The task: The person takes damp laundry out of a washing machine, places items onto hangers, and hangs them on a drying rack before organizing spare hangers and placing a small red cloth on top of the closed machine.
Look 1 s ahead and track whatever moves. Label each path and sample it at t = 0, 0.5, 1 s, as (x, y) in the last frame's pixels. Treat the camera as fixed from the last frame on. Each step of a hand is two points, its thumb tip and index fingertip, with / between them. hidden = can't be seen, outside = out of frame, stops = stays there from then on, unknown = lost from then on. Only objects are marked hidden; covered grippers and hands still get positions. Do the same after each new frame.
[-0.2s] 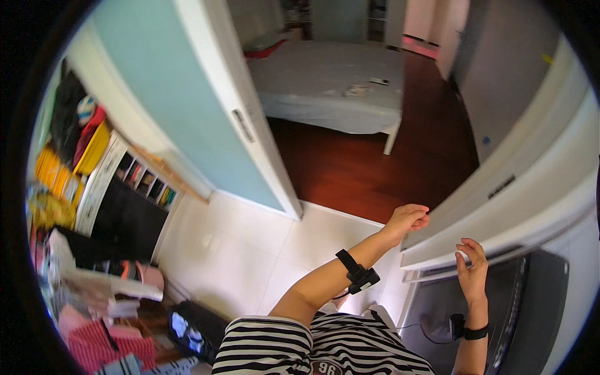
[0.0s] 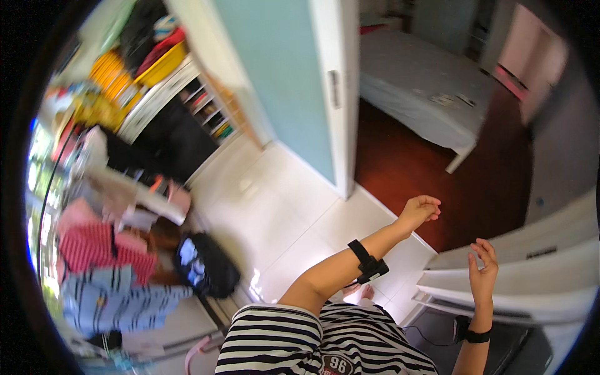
left hand: (434, 206)/(437, 204) (280, 190)/(282, 186) (200, 204)/(201, 202)
right hand: (472, 256)/(473, 247) (338, 198)/(332, 192) (224, 180)/(221, 179)

